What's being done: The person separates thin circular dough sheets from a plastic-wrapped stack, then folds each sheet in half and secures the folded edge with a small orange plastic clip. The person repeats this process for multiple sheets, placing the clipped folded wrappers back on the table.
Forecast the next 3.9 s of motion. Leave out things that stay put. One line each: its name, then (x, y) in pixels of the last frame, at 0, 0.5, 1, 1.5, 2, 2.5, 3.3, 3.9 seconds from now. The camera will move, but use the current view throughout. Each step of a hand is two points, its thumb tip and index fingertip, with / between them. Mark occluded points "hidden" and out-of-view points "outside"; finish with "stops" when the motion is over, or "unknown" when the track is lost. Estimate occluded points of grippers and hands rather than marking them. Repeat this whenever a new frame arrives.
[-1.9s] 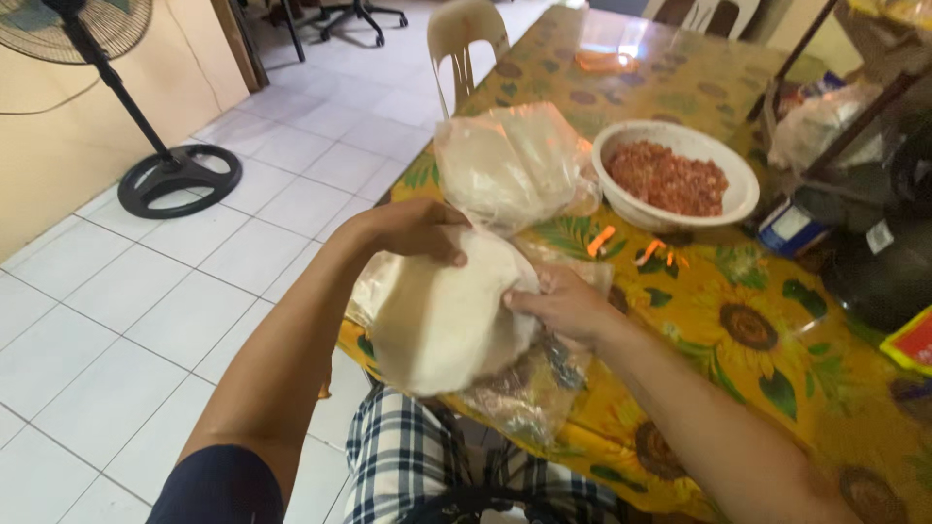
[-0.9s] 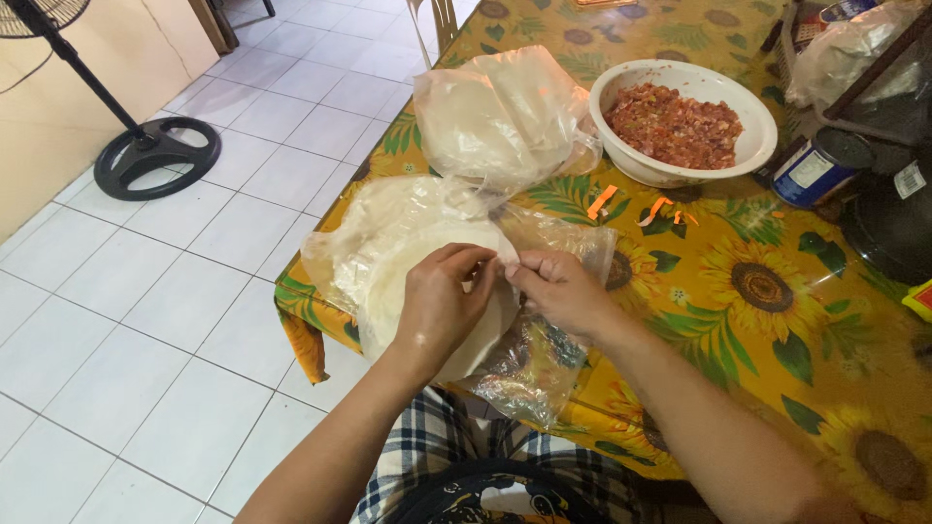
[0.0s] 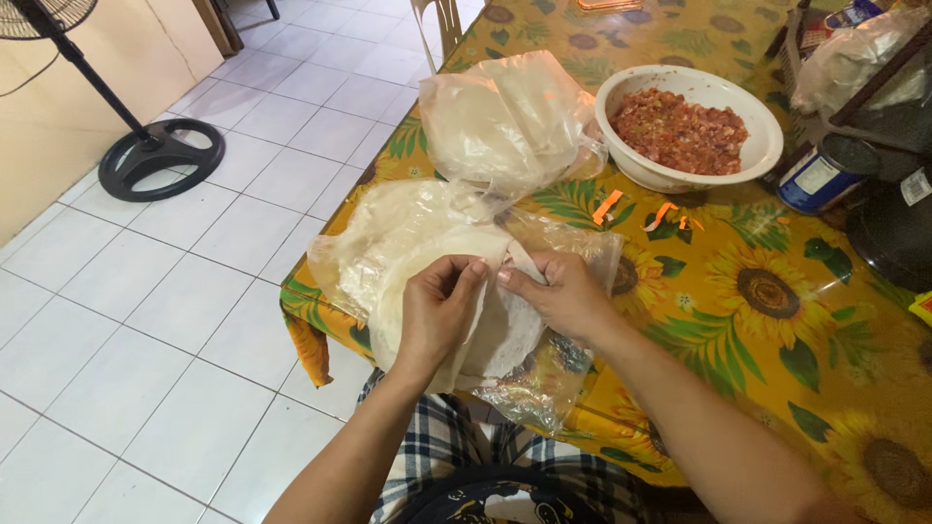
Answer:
thin round dough sheet: (437, 309) (436, 310) (435, 310) (448, 312) (441, 320) (457, 321) (452, 336) (456, 335)
thin round dough sheet: (507, 317) (506, 320) (506, 327) (504, 314) (519, 332) (513, 325) (511, 337) (508, 324)
left hand: (480, 266)/(488, 272) (474, 269)/(482, 274) (499, 271)/(483, 268) (454, 255)/(459, 260) (491, 269)/(483, 267) (465, 255)/(470, 262) (496, 269)/(498, 268) (474, 260)/(483, 264)
right hand: (503, 275)/(496, 281) (500, 270)/(495, 277) (505, 276)/(494, 275) (504, 273)/(493, 280) (504, 272)/(499, 279) (507, 271)/(498, 277) (505, 276)/(507, 288) (511, 267)/(516, 298)

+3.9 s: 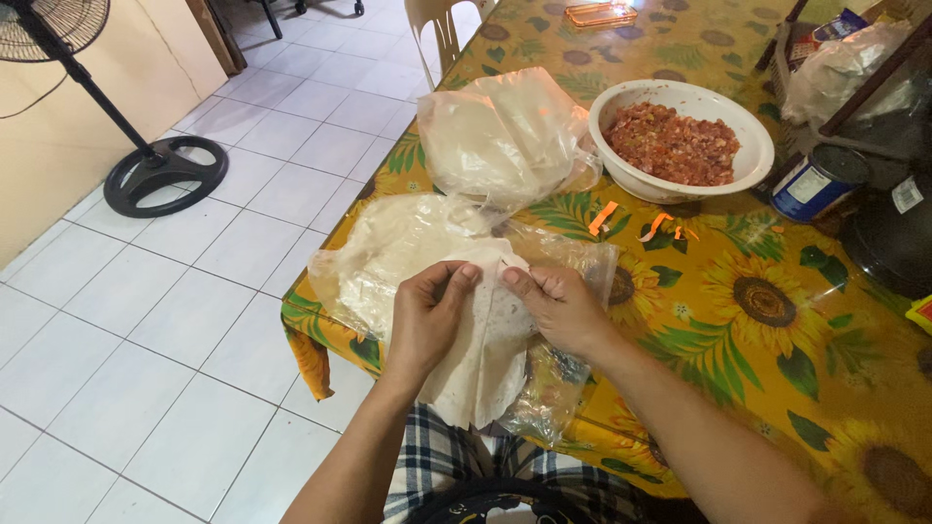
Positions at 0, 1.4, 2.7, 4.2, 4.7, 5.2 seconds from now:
thin round dough sheet: (454, 344) (457, 343) (461, 324) (348, 266) (222, 215) (433, 379)
thin round dough sheet: (505, 332) (507, 327) (515, 302) (493, 287) (499, 291) (537, 255)
left hand: (471, 269)/(480, 273) (486, 269)/(492, 270) (467, 254)/(476, 259) (297, 199)/(312, 209) (154, 129)/(171, 138) (487, 313)/(494, 300)
right hand: (508, 276)/(514, 306) (510, 284)/(497, 293) (521, 270)/(506, 275) (544, 248)/(530, 262) (552, 228)/(523, 242) (542, 215)/(518, 231)

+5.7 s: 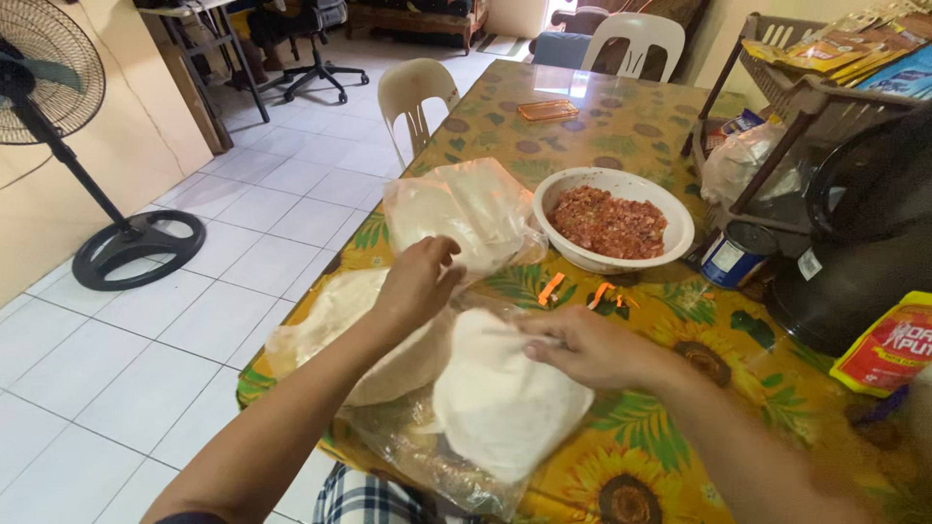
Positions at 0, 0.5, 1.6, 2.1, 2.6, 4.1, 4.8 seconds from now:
thin round dough sheet: (507, 393) (560, 314) hidden hidden hidden hidden hidden
thin round dough sheet: (513, 390) (564, 311) hidden hidden hidden hidden hidden
stack of round dough sheets: (371, 335) (371, 335) (371, 335) (371, 335) (371, 335) (379, 326) (499, 424)
clear plastic wrapper packaging: (422, 393) (422, 393) (422, 393) (422, 393) (413, 377) (417, 365) (459, 411)
translucent bag with orange strip: (462, 218) (460, 201) (450, 190) (439, 191) (429, 227) stops
left hand: (469, 270)/(459, 252) (435, 240)/(437, 235) (432, 255)/(457, 223) (497, 319)/(503, 307) (476, 441)/(453, 391) (341, 288)/(317, 300) (348, 300)/(331, 311)
right hand: (523, 353)/(504, 337) (561, 271)/(542, 266) (445, 199)/(460, 206) (431, 232)/(451, 189) (522, 340)/(562, 348) (406, 329)/(399, 315) (509, 377)/(496, 337)

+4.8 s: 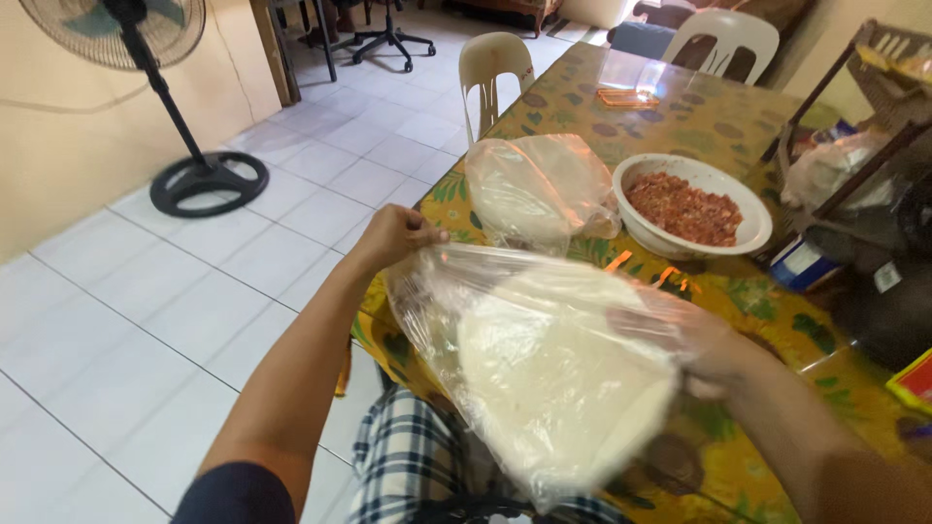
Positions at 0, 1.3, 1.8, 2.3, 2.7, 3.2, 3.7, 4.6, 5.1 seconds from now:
stack of round dough sheets: (565, 371) (468, 317) (460, 313) (456, 300) (458, 302) (462, 308) (459, 303) (458, 314) (459, 314)
clear plastic wrapper packaging: (524, 357) (498, 332) (487, 318) stops
left hand: (444, 237)/(425, 245) (439, 255)/(442, 223) (530, 350)/(519, 316) (511, 297)/(506, 295) (507, 293)/(501, 280) (523, 311)/(511, 284) (521, 292)/(507, 297) (518, 294)/(507, 296) (521, 307)/(538, 310)
right hand: (610, 313)/(591, 283) (525, 322)/(530, 284) (538, 369)/(532, 311) (532, 291)/(529, 275) (533, 282)/(526, 272) (542, 282)/(533, 282) (538, 290)/(532, 291) (534, 299)/(543, 287) (542, 294)/(550, 284)

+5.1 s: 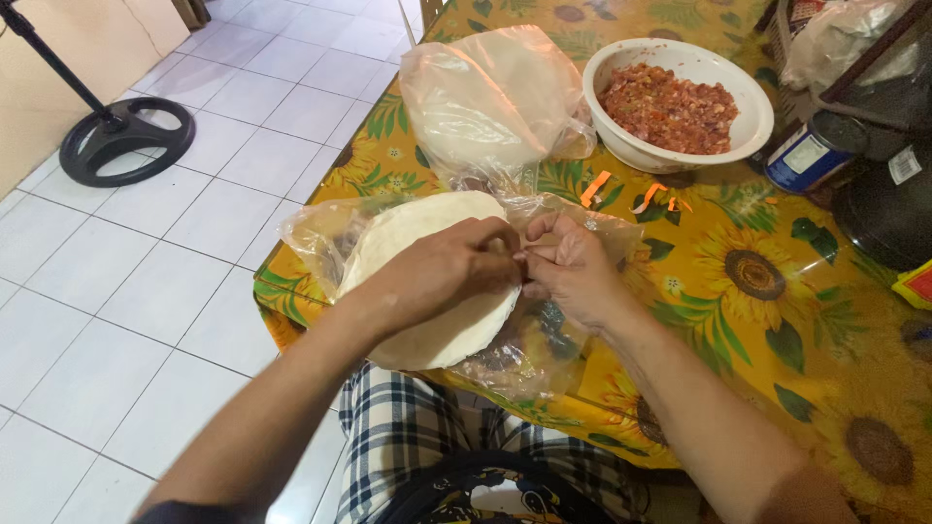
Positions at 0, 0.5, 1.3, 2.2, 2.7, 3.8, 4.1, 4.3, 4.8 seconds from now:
left hand: (497, 283)/(519, 282) (512, 273)/(519, 270) (498, 281)/(507, 283) (504, 263)/(492, 276) (501, 256)/(485, 268) (481, 253)/(474, 236) (475, 246)/(469, 229) (482, 245)/(480, 235) (496, 253)/(483, 249)
right hand: (522, 254)/(531, 239) (522, 266)/(520, 234) (520, 267)/(522, 225) (508, 292)/(504, 283) (510, 285)/(507, 278) (501, 283)/(494, 282) (507, 277)/(496, 281) (501, 264)/(497, 262) (508, 282)/(512, 242)

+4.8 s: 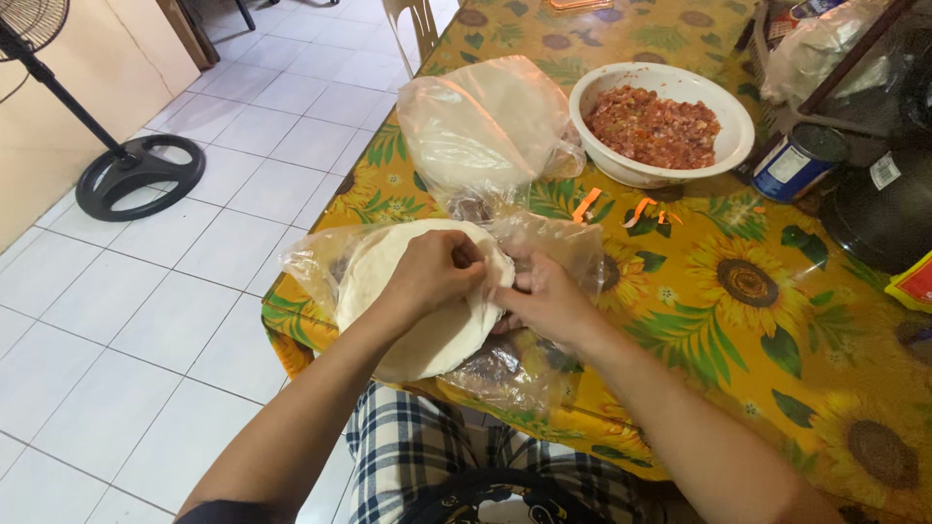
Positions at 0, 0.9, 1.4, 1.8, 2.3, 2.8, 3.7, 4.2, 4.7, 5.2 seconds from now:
left hand: (481, 269)/(469, 265) (489, 276)/(487, 259) (474, 268)/(472, 268) (475, 268)/(469, 271) (478, 270)/(476, 272) (493, 289)/(471, 260) (451, 264)/(459, 266) (491, 275)/(465, 275) (460, 256)/(451, 263) (469, 251)/(449, 262)
right hand: (494, 296)/(497, 257) (500, 293)/(498, 242) (493, 284)/(492, 249) (487, 267)/(479, 246) (487, 264)/(478, 257) (500, 259)/(490, 262) (494, 269)/(487, 262) (490, 279)/(472, 275) (488, 277)/(469, 264) (488, 280)/(469, 264)

